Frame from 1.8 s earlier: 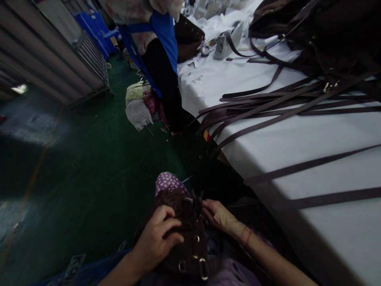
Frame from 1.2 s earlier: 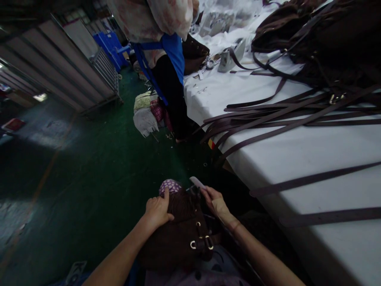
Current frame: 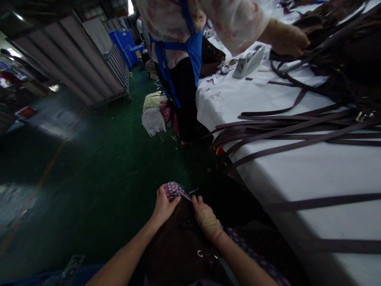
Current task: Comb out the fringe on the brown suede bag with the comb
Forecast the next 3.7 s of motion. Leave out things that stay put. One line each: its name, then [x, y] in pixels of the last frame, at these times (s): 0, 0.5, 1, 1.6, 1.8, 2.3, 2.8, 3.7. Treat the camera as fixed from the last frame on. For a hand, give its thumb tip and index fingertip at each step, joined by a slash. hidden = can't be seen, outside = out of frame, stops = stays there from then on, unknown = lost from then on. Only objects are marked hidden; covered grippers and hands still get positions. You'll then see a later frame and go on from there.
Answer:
pale lilac plastic comb: [187, 197] [210, 196] [200, 206] [208, 196] [212, 192] [207, 175] [170, 182] [187, 197]
brown suede fringed bag: [179, 245] [188, 240] [180, 240] [205, 238] [213, 239] [190, 224] [180, 222] [177, 235]
left hand: [177, 196]/[169, 186] [184, 206]/[185, 219] [168, 217]/[163, 200] [193, 231]/[204, 221] [199, 236]/[212, 226] [177, 219]/[184, 203] [178, 193]/[184, 194] [171, 195]/[170, 208]
right hand: [198, 208]/[191, 198] [214, 205]/[210, 203] [202, 214]/[199, 212] [217, 213]/[208, 201] [221, 208]/[215, 196] [219, 184]/[210, 173] [178, 184]/[172, 176] [198, 220]/[192, 205]

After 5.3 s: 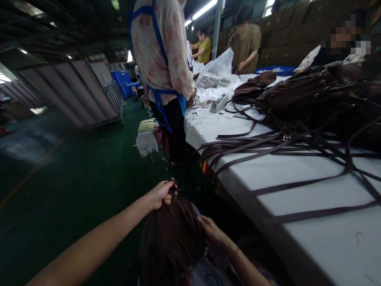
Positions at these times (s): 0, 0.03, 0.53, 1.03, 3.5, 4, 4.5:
pale lilac plastic comb: [195, 216] [195, 217] [192, 213] [227, 228] [192, 204] [191, 200] hidden
brown suede fringed bag: [173, 242] [170, 242] [167, 239] [178, 242] [165, 233] [161, 228] [158, 228]
left hand: [178, 182]/[178, 190] [178, 182]/[177, 188] [165, 212]/[164, 206] [178, 219]/[181, 219] [168, 219]/[174, 217] [192, 209]/[188, 217] [185, 193]/[184, 196]

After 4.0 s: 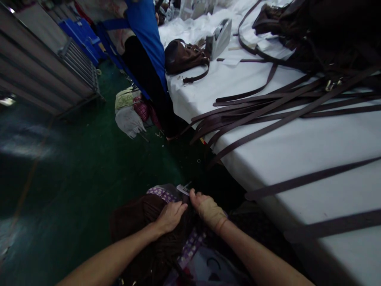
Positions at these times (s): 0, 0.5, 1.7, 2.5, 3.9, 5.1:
pale lilac plastic comb: [185, 191] hidden [196, 192] [184, 203] [210, 192] [193, 199]
brown suede fringed bag: [149, 238] [147, 237] [143, 196] [144, 253] [142, 248] [154, 244]
left hand: [186, 204]/[182, 214] [177, 186]/[177, 187] [155, 204]/[176, 200] [158, 282]/[165, 255] [168, 200]/[177, 212] [165, 211]/[168, 213]

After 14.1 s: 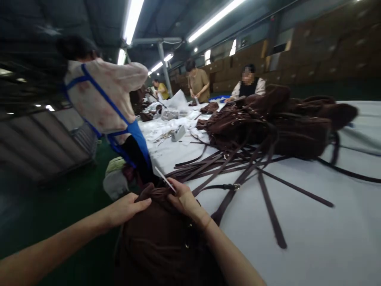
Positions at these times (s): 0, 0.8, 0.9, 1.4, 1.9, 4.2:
pale lilac plastic comb: [166, 180] [152, 229] [157, 219] [160, 219] [133, 234] [173, 261]
brown suede fringed bag: [164, 242] [130, 282] [129, 281] [119, 277] [122, 279] [143, 265]
left hand: [155, 200]/[154, 217] [126, 268]/outside [125, 267]/outside [110, 268]/[115, 274] [127, 252]/[125, 255] [151, 245]/[153, 229]
right hand: [170, 193]/[168, 177] [167, 243]/[160, 233] [168, 234]/[163, 224] [164, 224]/[164, 230] [144, 257]/[140, 233] [167, 268]/[167, 262]

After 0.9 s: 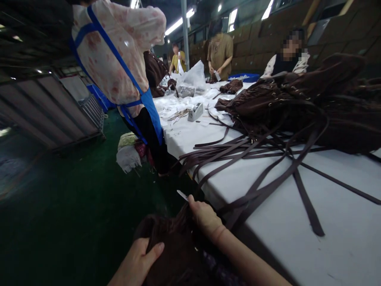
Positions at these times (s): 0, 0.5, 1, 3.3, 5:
pale lilac plastic comb: [184, 196] [188, 196] [164, 208] [197, 234] hidden
brown suede fringed bag: [170, 250] [164, 248] [163, 248] [171, 233] [161, 268]
left hand: [165, 238]/[163, 255] [156, 239]/[157, 243] [165, 225]/[161, 227] [178, 218]/[178, 204] outside
right hand: [196, 211]/[189, 201] [193, 202]/[192, 207] [177, 230]/[170, 208] [192, 238]/[190, 233] unknown

